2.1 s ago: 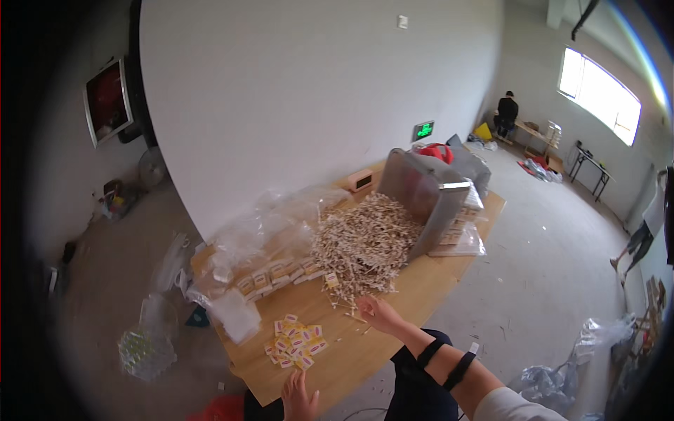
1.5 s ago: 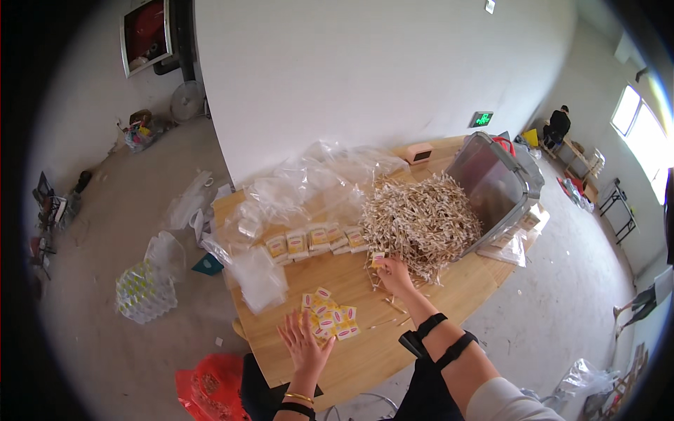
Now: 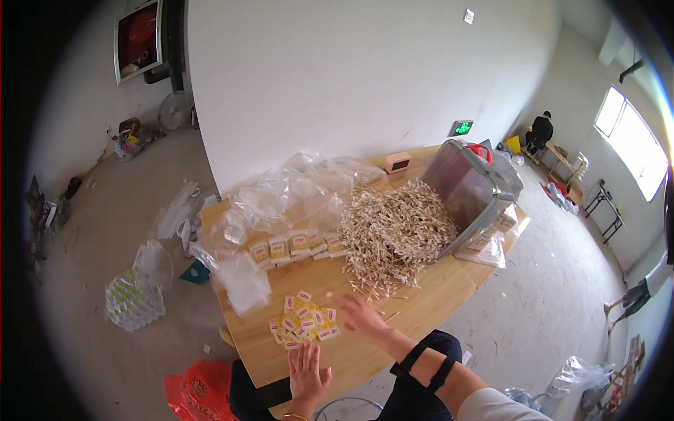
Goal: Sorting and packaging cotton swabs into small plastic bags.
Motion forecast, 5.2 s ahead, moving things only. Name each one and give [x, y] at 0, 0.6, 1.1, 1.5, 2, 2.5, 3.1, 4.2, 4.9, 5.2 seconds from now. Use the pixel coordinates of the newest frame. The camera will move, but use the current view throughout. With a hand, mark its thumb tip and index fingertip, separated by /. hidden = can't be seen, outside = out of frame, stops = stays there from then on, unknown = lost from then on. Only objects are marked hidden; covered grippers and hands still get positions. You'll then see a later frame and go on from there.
small clear plastic bag: hidden hidden hidden [237, 288] [293, 338] [307, 372] [330, 398] [300, 419] [244, 399] [255, 394]
left hand: [329, 371]/[316, 348] [328, 370]/[312, 347] [251, 301]/[240, 288] [251, 299]/[250, 298] [293, 351]/[297, 348] [307, 385]/[313, 387] [339, 393]/[330, 390] outside/[300, 401] [256, 406]/[240, 389] [268, 402]/[251, 382]
right hand: [348, 317]/[340, 296] [373, 318]/[373, 314] [365, 325]/[366, 319] [361, 330]/[360, 326] [325, 338]/[320, 344] [333, 364]/[328, 367] [335, 391]/[336, 383] [315, 407]/[312, 401] [320, 391]/[319, 390] [321, 390]/[319, 388]

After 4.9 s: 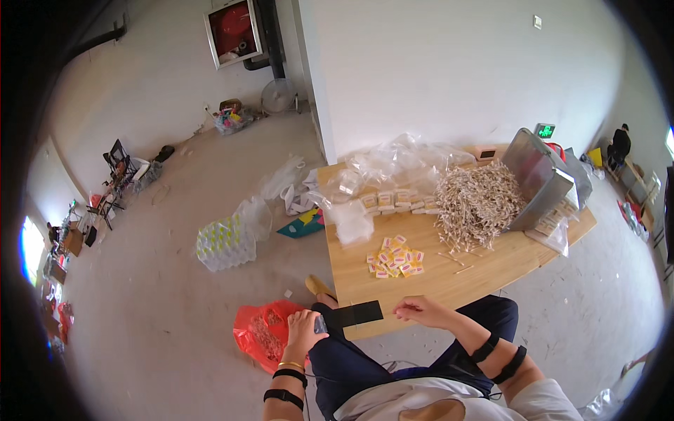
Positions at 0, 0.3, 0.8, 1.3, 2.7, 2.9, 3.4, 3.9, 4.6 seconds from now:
small clear plastic bag: [319, 324] [332, 319] [345, 316] [337, 318] stops
small bunch of cotton swabs: hidden hidden hidden [451, 266] [441, 272] [443, 272] [445, 269] [450, 272] [449, 281]
left hand: [326, 335]/[319, 315] [340, 332]/[332, 309] [362, 325]/[348, 300] [425, 320]/[418, 296] [439, 280]/[442, 258] [432, 284]/[438, 268] [435, 287]/[442, 269] [437, 284]/[443, 268] [438, 286]/[441, 280]
right hand: [397, 312]/[394, 314] [396, 314]/[394, 315] [411, 306]/[410, 302] [457, 278]/[457, 272] [445, 280]/[445, 272] [444, 280]/[446, 266] [445, 279]/[444, 256] [459, 273]/[452, 258] [462, 266]/[462, 262]

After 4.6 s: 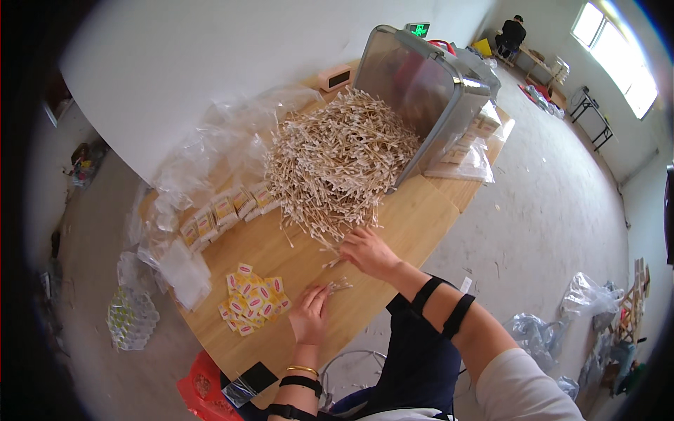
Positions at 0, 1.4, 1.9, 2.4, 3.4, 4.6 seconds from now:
small bunch of cotton swabs: [337, 286] [337, 287] [334, 290] [332, 293] [325, 298] [324, 298]
left hand: [325, 299]/[326, 290] [328, 304]/[325, 282] [327, 302]/[315, 279] [328, 304]/[311, 279] [330, 314]/[315, 288] [330, 314]/[308, 290]
right hand: [347, 260]/[344, 255] [350, 259]/[346, 250] [341, 262]/[335, 253] [321, 263]/[317, 256] [325, 280]/[321, 277] [334, 285]/[331, 272]

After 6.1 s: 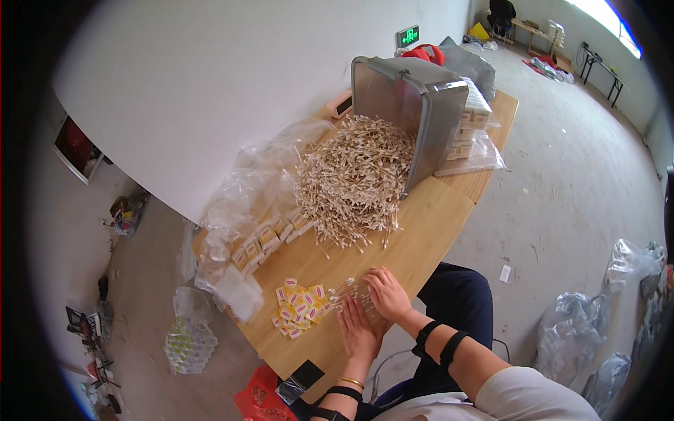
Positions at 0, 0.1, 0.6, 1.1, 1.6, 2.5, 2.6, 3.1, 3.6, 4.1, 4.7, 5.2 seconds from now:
small bunch of cotton swabs: [354, 297] [354, 297] [354, 293] [342, 295] [353, 298] [350, 296] [349, 299] [347, 309] [349, 310] [349, 310] [352, 300] [351, 297]
left hand: [385, 321]/[354, 301] [387, 322]/[356, 302] [378, 311]/[348, 291] [376, 321]/[350, 297] [368, 322]/[342, 295] [361, 329]/[350, 313] [356, 327]/[351, 320] [345, 338]/[345, 336] [347, 346]/[346, 346] [353, 338]/[349, 339] [362, 321]/[343, 302] [364, 327]/[355, 307]
right hand: [369, 287]/[367, 278] [369, 287]/[367, 278] [371, 287]/[367, 276] [352, 292]/[347, 280] [385, 292]/[383, 287] [375, 312]/[374, 308] [368, 319]/[365, 313] [358, 332]/[351, 309] [355, 348]/[347, 330] [380, 309]/[372, 296] [378, 306]/[375, 300] [370, 300]/[367, 293]

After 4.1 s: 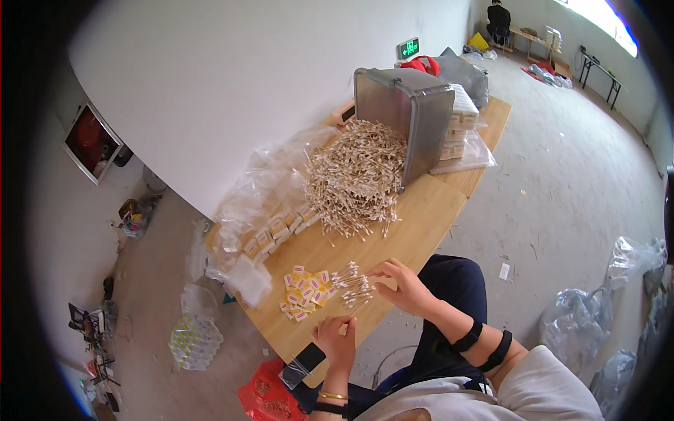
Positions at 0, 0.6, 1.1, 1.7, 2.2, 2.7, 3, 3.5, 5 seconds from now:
left hand: [353, 321]/[350, 321] [363, 308]/[344, 288] [365, 314]/[356, 294] [368, 315]/[353, 295] [379, 321]/[357, 298] [379, 318]/[354, 298] [383, 321]/[357, 300] [375, 312]/[352, 292] [377, 318]/[349, 297]
right hand: [378, 286]/[370, 274] [378, 292]/[374, 287] [370, 288]/[367, 281] [364, 293]/[364, 290] [376, 280]/[375, 277] [375, 283]/[369, 277] [375, 286]/[370, 279] [373, 286]/[368, 279] [375, 279]/[373, 271]

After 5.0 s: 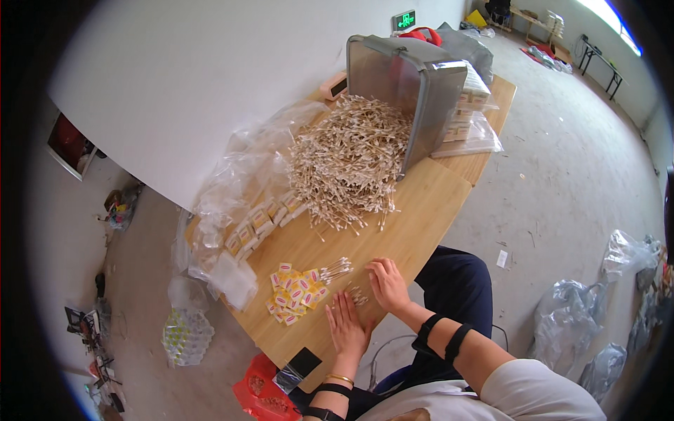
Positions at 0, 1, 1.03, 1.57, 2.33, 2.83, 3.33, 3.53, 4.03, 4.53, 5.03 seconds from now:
left hand: [373, 316]/[344, 294] [374, 304]/[342, 284] [374, 302]/[342, 283] [372, 308]/[344, 288] [362, 315]/[331, 296] [368, 313]/[341, 293] [376, 314]/[351, 293] [376, 315]/[351, 293] [375, 317]/[351, 296] [370, 309]/[336, 294] [359, 307]/[334, 290]
right hand: [371, 276]/[369, 268] [369, 276]/[368, 268] [370, 275]/[368, 267] [371, 276]/[368, 268] [361, 313]/[357, 277] [362, 310]/[353, 281] [361, 295]/[351, 289] [356, 290]/[352, 286] [357, 283]/[353, 276] [361, 315]/[355, 282] [360, 314]/[356, 281]

